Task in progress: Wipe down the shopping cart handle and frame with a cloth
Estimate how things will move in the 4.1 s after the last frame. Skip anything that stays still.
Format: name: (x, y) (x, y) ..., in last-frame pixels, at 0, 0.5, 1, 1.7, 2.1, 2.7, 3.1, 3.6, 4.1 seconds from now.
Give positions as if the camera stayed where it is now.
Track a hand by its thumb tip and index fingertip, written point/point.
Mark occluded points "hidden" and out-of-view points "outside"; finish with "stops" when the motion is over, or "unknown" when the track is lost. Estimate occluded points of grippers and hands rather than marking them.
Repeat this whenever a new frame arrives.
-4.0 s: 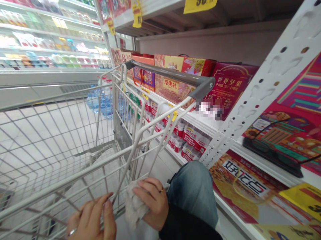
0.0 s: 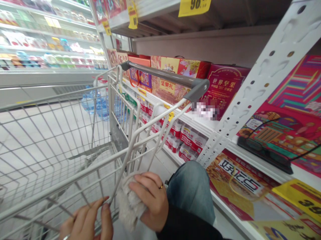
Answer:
light grey cloth: (129, 201) (131, 199) (131, 196) (129, 197) (129, 199) (134, 192) (138, 191) (140, 190) (148, 183)
right hand: (133, 202)/(131, 185) (135, 199)/(133, 181) (136, 197)/(133, 179) (134, 200)/(131, 181) (133, 200)/(130, 182) (140, 193)/(137, 175) (143, 191)/(139, 174) (146, 190)/(142, 175) (154, 184)/(150, 170)

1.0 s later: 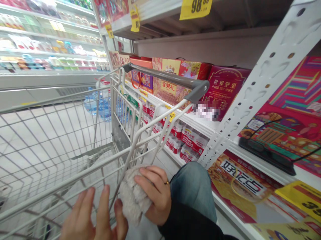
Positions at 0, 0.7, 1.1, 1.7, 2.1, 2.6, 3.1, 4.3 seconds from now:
light grey cloth: (133, 195) (131, 197) (131, 198) (136, 191) (140, 190) (142, 189) (150, 183) (149, 190)
right hand: (138, 196)/(135, 179) (136, 200)/(133, 181) (135, 199)/(133, 182) (142, 192)/(139, 174) (145, 190)/(141, 174) (148, 190)/(144, 175) (155, 184)/(152, 169) (155, 190)/(151, 176)

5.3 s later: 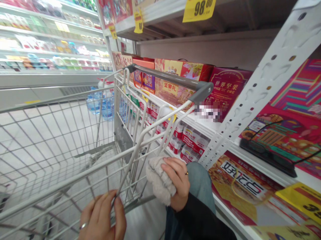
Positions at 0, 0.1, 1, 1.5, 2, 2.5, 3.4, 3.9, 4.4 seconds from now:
light grey cloth: (160, 179) (155, 185) (149, 194) (148, 195) (150, 190) (156, 182) (153, 186) (154, 185) (155, 183)
right hand: (160, 182)/(161, 168) (157, 186)/(157, 172) (153, 194)/(150, 181) (152, 195)/(148, 183) (155, 190)/(151, 177) (157, 184)/(157, 169) (156, 187)/(154, 174) (155, 187)/(156, 172) (156, 185)/(157, 169)

